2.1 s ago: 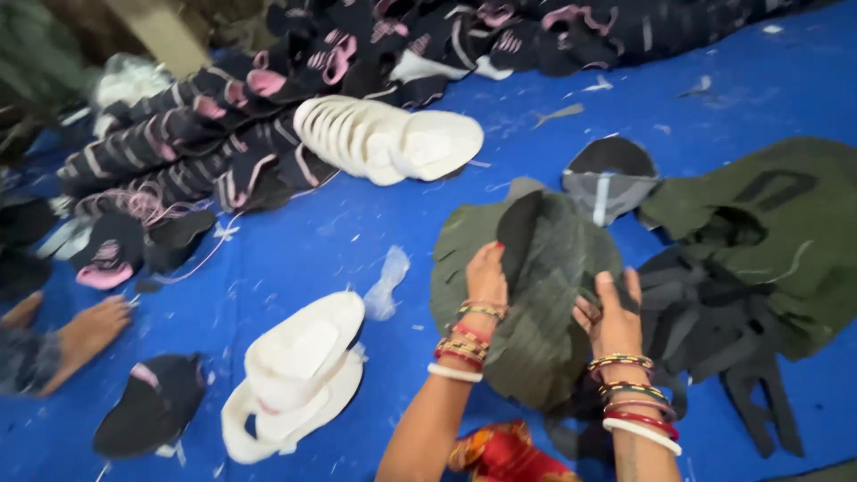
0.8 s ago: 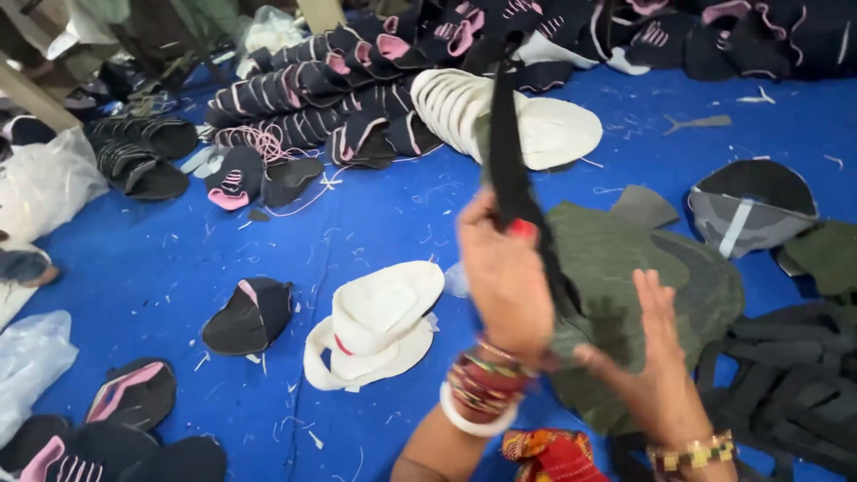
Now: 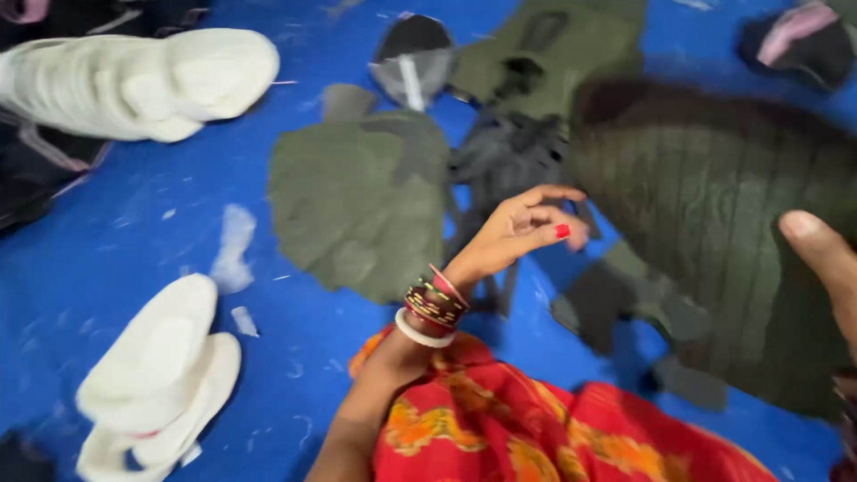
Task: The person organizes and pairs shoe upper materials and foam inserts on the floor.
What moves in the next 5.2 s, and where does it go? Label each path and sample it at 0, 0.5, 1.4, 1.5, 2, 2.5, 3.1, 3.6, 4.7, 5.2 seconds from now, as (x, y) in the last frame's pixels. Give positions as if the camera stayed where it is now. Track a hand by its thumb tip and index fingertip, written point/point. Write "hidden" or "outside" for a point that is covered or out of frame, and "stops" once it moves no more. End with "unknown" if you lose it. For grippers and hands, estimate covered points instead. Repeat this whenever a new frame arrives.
green ribbed shoe upper: (710, 214) (759, 363) (695, 287) (700, 259) (671, 261) (655, 262) stops
dark gray foam side panel: hidden hidden hidden hidden outside outside outside outside (686, 325) (681, 326)
left hand: (557, 228)/(570, 186) (626, 285)/(631, 271) (643, 256)/(649, 215) (640, 252)/(646, 200) (630, 258)/(637, 209) (592, 244)/(603, 214) (593, 274)/(606, 266) (648, 364)/(664, 336) (642, 364)/(647, 345) (635, 363)/(645, 346)
right hand: (778, 227)/(768, 235) (804, 323)/(775, 318) (751, 316)/(777, 275) (741, 307)/(780, 263) (701, 299)/(746, 263) (783, 368)/(784, 355) outside outside (712, 367)/(722, 360) (702, 369)/(728, 356)

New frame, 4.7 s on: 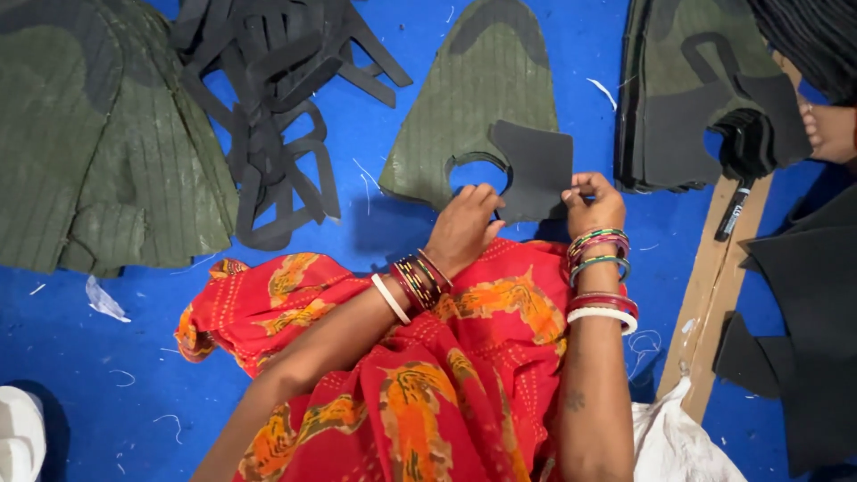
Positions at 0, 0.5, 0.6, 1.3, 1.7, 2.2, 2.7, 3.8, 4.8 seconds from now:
dark gray foam side panel: (533, 167) (531, 167) (532, 165) (546, 182) stops
dark gray foam side panel: (747, 359) (747, 359) (747, 359) (747, 359) (800, 340) (511, 146) (436, 151) (407, 169) (388, 188)
left hand: (502, 227)/(502, 206) (496, 228)/(500, 207) (506, 209)/(517, 175) (493, 190)/(528, 152) (495, 187)/(519, 166) (473, 186)/(479, 164) (397, 164)/(397, 153) (386, 167)/(387, 152) (455, 157)/(466, 119)
right hand: (569, 192)/(576, 181) (560, 199)/(578, 177) (543, 192)/(573, 149) (651, 238)/(662, 233) (782, 333)/(782, 339) (568, 173)/(536, 161) (456, 197)/(459, 187) (447, 193)/(459, 192) (491, 155)/(496, 127)

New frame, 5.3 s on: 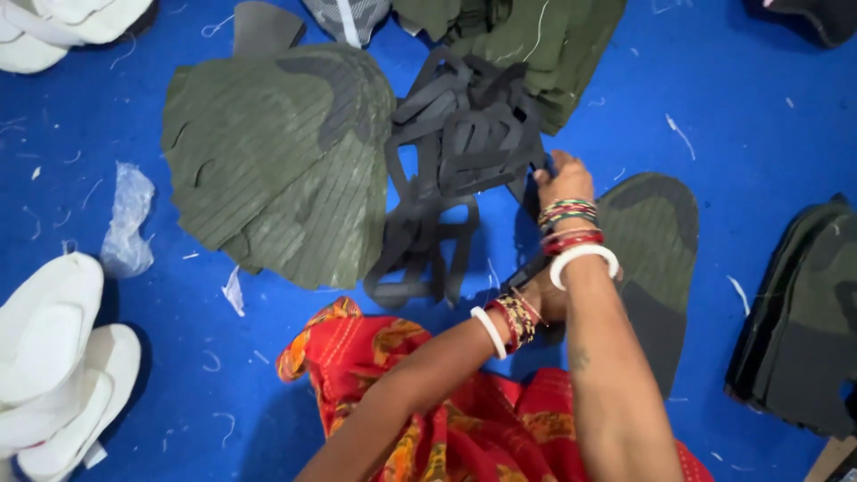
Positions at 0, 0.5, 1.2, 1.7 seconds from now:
black U-shaped eyelet strip: (526, 185) (667, 240) (648, 251) (634, 256)
left hand: (592, 283)/(597, 255) (625, 221)/(616, 194) (632, 229)/(634, 224) (620, 282)/(638, 273)
right hand: (544, 172)/(557, 155) (686, 240)/(675, 224) (652, 254)/(668, 248) (629, 298)/(646, 288)

